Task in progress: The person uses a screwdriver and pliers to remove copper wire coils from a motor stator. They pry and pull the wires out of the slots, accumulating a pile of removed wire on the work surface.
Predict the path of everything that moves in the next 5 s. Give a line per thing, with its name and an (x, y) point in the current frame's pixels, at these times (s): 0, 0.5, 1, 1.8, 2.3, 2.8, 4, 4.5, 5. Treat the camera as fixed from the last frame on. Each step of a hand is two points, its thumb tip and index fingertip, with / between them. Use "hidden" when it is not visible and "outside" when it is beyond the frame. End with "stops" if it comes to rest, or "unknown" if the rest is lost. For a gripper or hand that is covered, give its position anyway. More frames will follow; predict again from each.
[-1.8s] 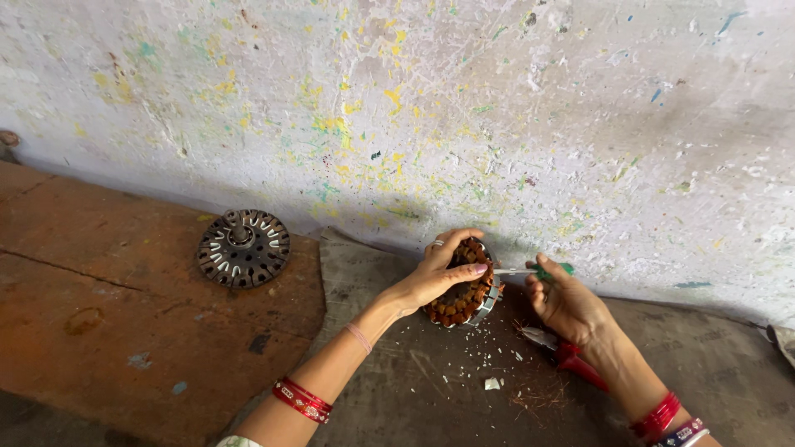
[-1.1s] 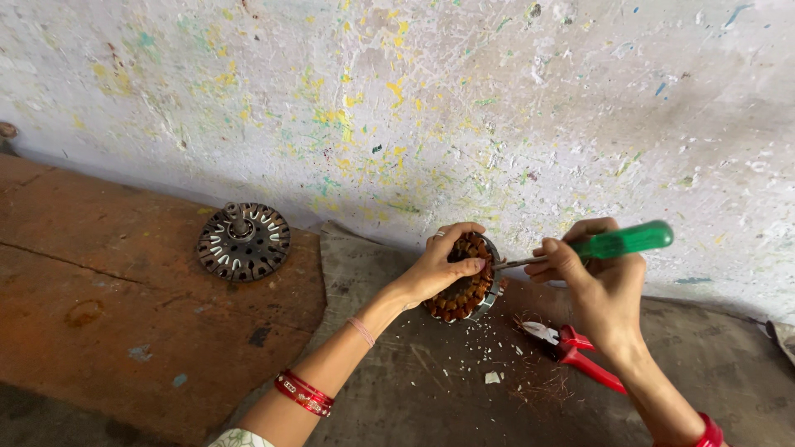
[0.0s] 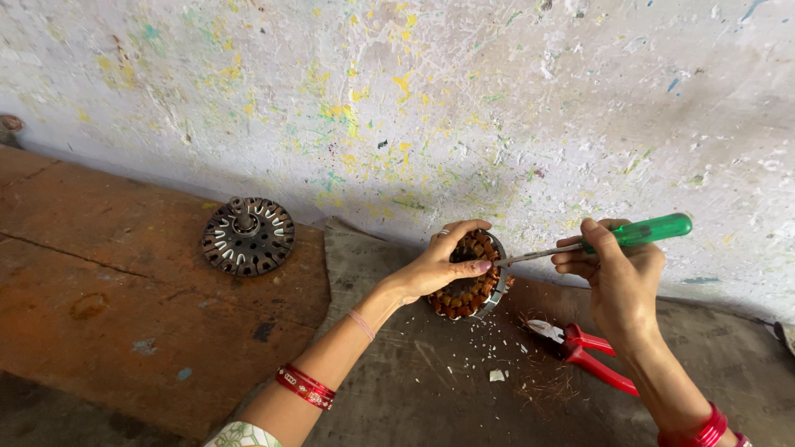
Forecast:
green-handled screwdriver: (599, 241) (597, 242) (601, 250) (537, 288) (582, 256) (600, 234) (543, 262) (556, 254) (550, 266)
left hand: (488, 267)/(488, 228) (487, 267)/(489, 229) (488, 270)/(490, 230) (492, 271)/(491, 229) (493, 272)/(485, 227) (493, 290)/(485, 225) (495, 287)/(488, 229) (491, 281)/(488, 228) (497, 300)/(487, 225)
right hand: (594, 226)/(582, 228) (593, 225)/(584, 227) (574, 235)/(581, 239) (532, 263)/(525, 268) (613, 210)/(582, 244) (643, 204)/(612, 224) (551, 247)/(551, 255) (573, 255)/(581, 236) (556, 281)/(546, 248)

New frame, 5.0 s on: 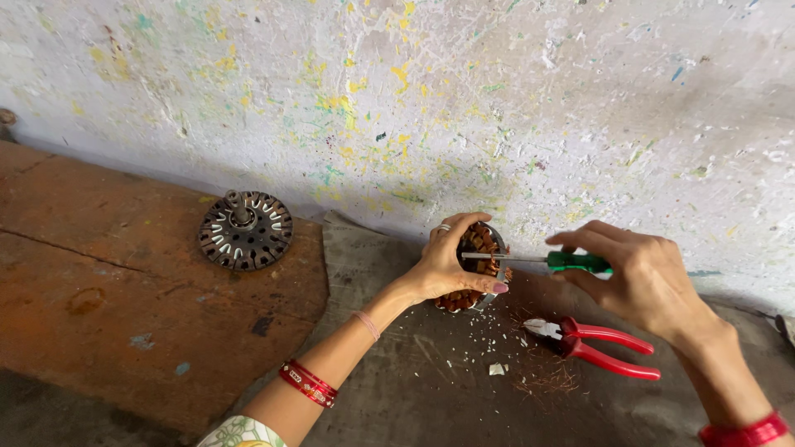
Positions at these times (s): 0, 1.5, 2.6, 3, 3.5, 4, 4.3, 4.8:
green-handled screwdriver: (553, 261) (618, 212) (572, 362) stops
left hand: (499, 295)/(488, 220) (509, 309)/(503, 223) (503, 313)/(493, 215) (504, 313)/(495, 217) (507, 281)/(503, 231) (506, 280)/(501, 235) (506, 294)/(503, 240) (499, 313)/(496, 219)
right hand: (559, 275)/(548, 242) (623, 192)/(623, 172) (497, 278)/(488, 263) (515, 247)/(509, 250) (534, 238)/(531, 237) (515, 246)/(511, 251) (522, 243)/(521, 245) (545, 231)/(527, 215)

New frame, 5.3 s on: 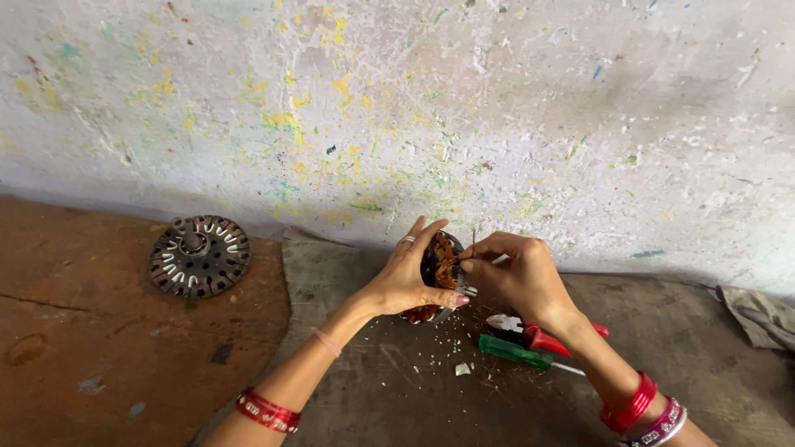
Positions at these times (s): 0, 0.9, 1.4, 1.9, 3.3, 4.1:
motor stator with copper coils: (437, 276) (474, 286) stops
left hand: (460, 311)/(443, 218) (497, 321)/(474, 242) (498, 314)/(492, 261) (487, 330)/(489, 270) (488, 326)/(482, 261) (483, 332)/(490, 270)
right hand: (467, 265)/(467, 257) (476, 247)/(473, 242) (501, 215)/(494, 226) (495, 224)/(494, 236) (497, 241)/(490, 246) (494, 229)/(499, 243)

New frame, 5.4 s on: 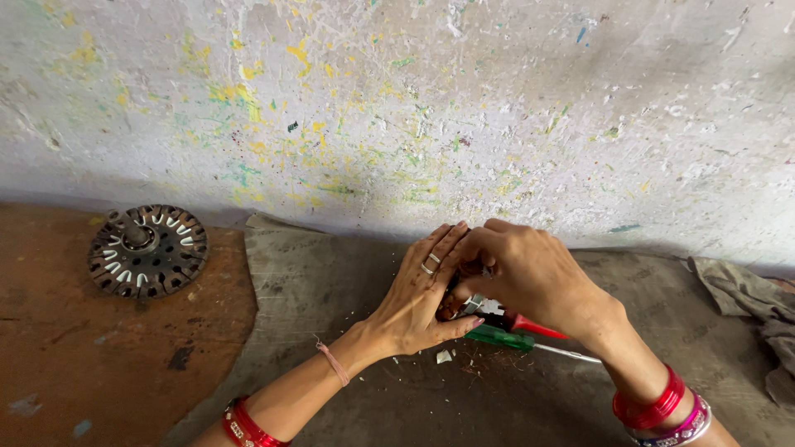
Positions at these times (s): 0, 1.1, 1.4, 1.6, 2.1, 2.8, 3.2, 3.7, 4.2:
left hand: (481, 326)/(465, 233) (481, 327)/(471, 238) (480, 327)/(467, 248) (480, 323)/(471, 254) (482, 321)/(482, 265) (478, 320)/(485, 268) (478, 321)/(486, 267) (478, 320)/(486, 268) (479, 321)/(473, 271)
right hand: (466, 284)/(467, 255) (497, 255)/(464, 228) (488, 250)/(474, 239) (489, 236)/(481, 232) (512, 201)/(500, 195) (479, 249)/(472, 238) (489, 230)/(485, 223) (515, 204)/(494, 189) (484, 260)/(473, 243)

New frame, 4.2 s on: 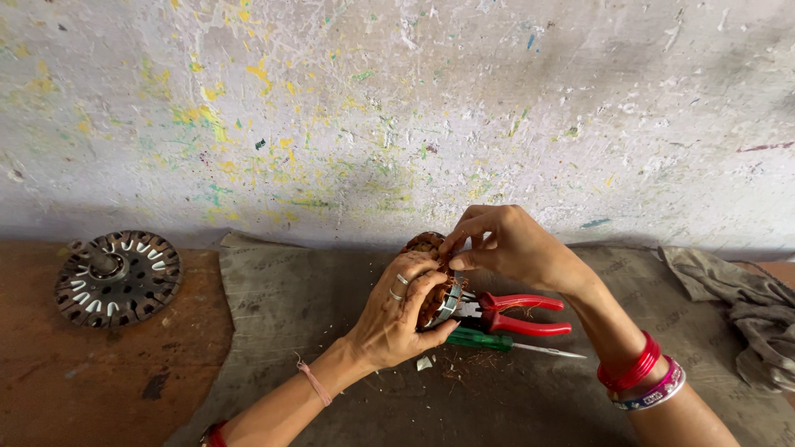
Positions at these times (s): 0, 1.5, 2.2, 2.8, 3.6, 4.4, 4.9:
copper wire strands: hidden (502, 228) (514, 310) stops
left hand: (455, 325)/(444, 276) (458, 330)/(446, 254) (458, 330)/(433, 264) (456, 329)/(434, 247) (455, 328)/(439, 264) (456, 330)/(448, 267) (455, 325)/(455, 265)
right hand: (454, 265)/(442, 249) (498, 199)/(494, 197) (496, 259)/(478, 248) (436, 282)/(444, 256) (455, 237)/(457, 247) (457, 245)/(451, 239) (451, 243)/(452, 249)

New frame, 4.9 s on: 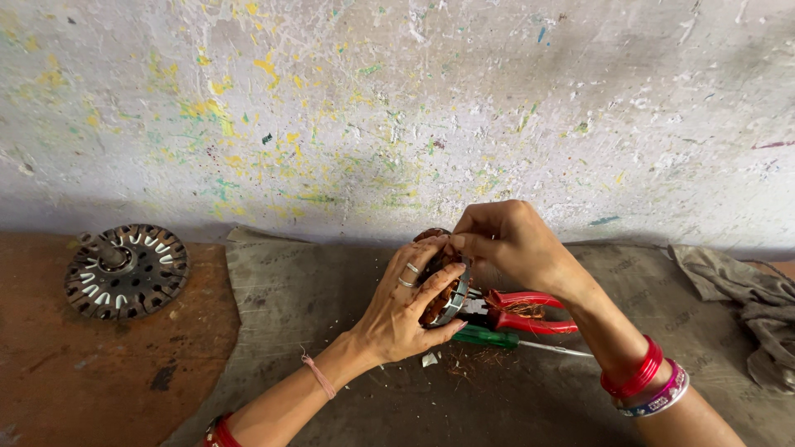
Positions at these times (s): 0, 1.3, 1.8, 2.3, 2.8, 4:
left hand: (462, 325)/(462, 265) (463, 328)/(439, 240) (464, 330)/(436, 239) (464, 331)/(437, 240) (461, 327)/(446, 258) (461, 329)/(444, 264)
right hand: (459, 242)/(460, 248) (512, 260)/(514, 260) (458, 270)/(432, 249) (469, 249)/(461, 240) (496, 258)/(485, 240) (496, 244)/(485, 240)

